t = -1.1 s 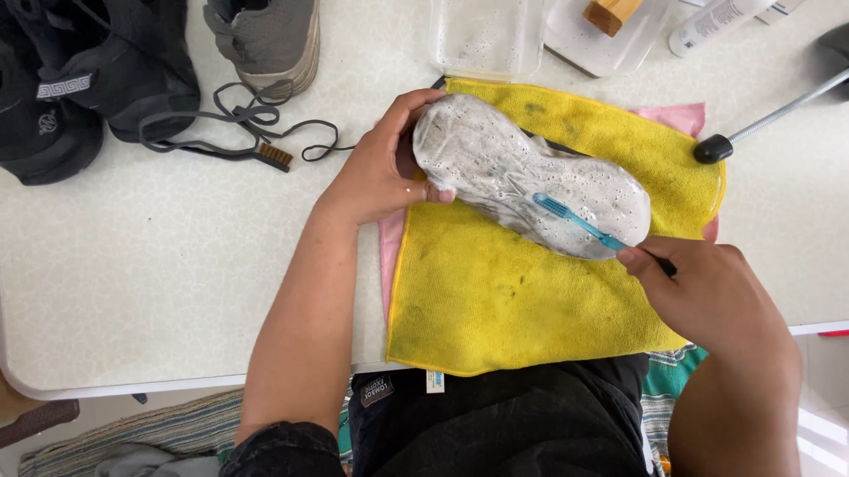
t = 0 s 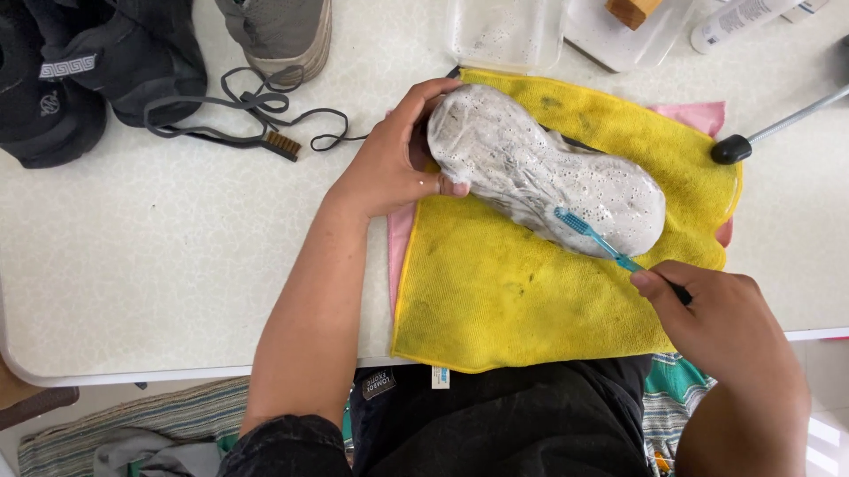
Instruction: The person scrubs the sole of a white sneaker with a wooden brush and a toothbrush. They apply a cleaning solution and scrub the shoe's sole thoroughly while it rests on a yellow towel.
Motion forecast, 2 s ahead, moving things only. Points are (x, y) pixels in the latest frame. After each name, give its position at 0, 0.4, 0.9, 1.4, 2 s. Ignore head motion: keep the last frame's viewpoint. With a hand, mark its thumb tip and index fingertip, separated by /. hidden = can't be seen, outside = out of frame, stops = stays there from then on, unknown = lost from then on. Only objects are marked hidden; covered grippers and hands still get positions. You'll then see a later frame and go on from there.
blue toothbrush: (612, 250) (589, 233) (581, 169) (536, 41) (536, 41)
sneaker with soapy white sole: (545, 174) (549, 173) (543, 173) (550, 176) (569, 186)
left hand: (471, 194)/(463, 84) (472, 193)/(463, 86) (472, 191)/(461, 84) (471, 189)/(462, 84) (491, 215)/(481, 96)
right hand: (641, 275)/(655, 310) (618, 258)/(631, 283) (616, 188)/(633, 227) (597, 59)/(593, 14) (693, 344)/(699, 339)

